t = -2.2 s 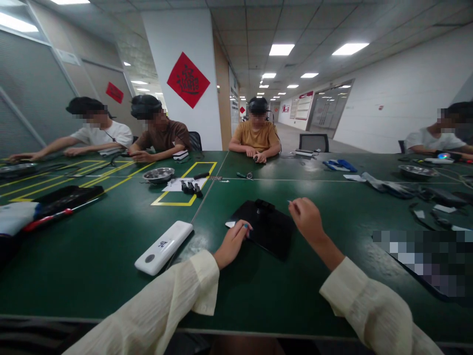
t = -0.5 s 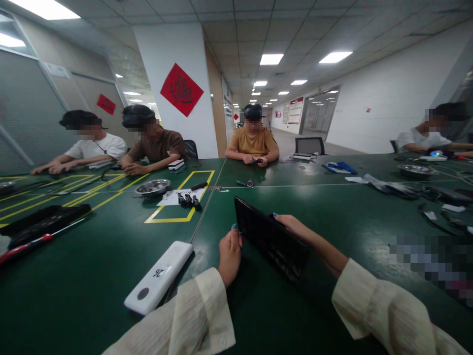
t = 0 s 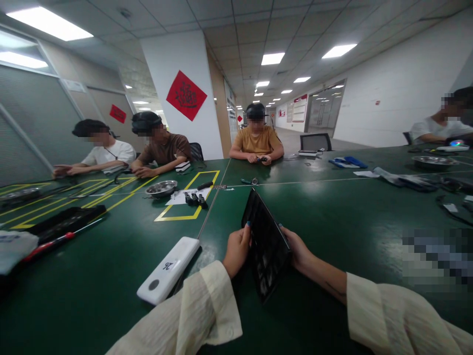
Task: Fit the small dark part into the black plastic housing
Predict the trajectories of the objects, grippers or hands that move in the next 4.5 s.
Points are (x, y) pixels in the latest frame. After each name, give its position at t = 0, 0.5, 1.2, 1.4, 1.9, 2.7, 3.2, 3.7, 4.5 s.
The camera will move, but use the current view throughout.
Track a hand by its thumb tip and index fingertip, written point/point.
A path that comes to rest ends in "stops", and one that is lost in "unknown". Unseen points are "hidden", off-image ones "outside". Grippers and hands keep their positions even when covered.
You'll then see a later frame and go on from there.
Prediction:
left hand: (251, 225)/(247, 245) (252, 227)/(247, 245) (255, 228)/(251, 245) (253, 226)/(251, 243) (253, 228)/(253, 239) (254, 227)/(255, 237) (256, 230)/(254, 245) (252, 228)/(250, 242) (254, 227)/(247, 246)

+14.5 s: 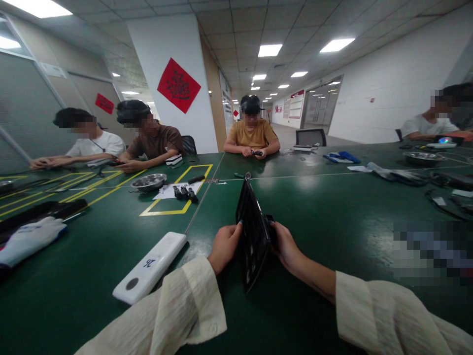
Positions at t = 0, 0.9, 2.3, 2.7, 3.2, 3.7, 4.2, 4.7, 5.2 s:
left hand: (242, 223)/(238, 241) (243, 223)/(246, 234) (242, 225)/(244, 235) (241, 226)/(240, 236) (243, 224)/(241, 238) (241, 223)/(240, 233) (239, 227)/(240, 231) (241, 227)/(240, 231) (242, 224)/(241, 236)

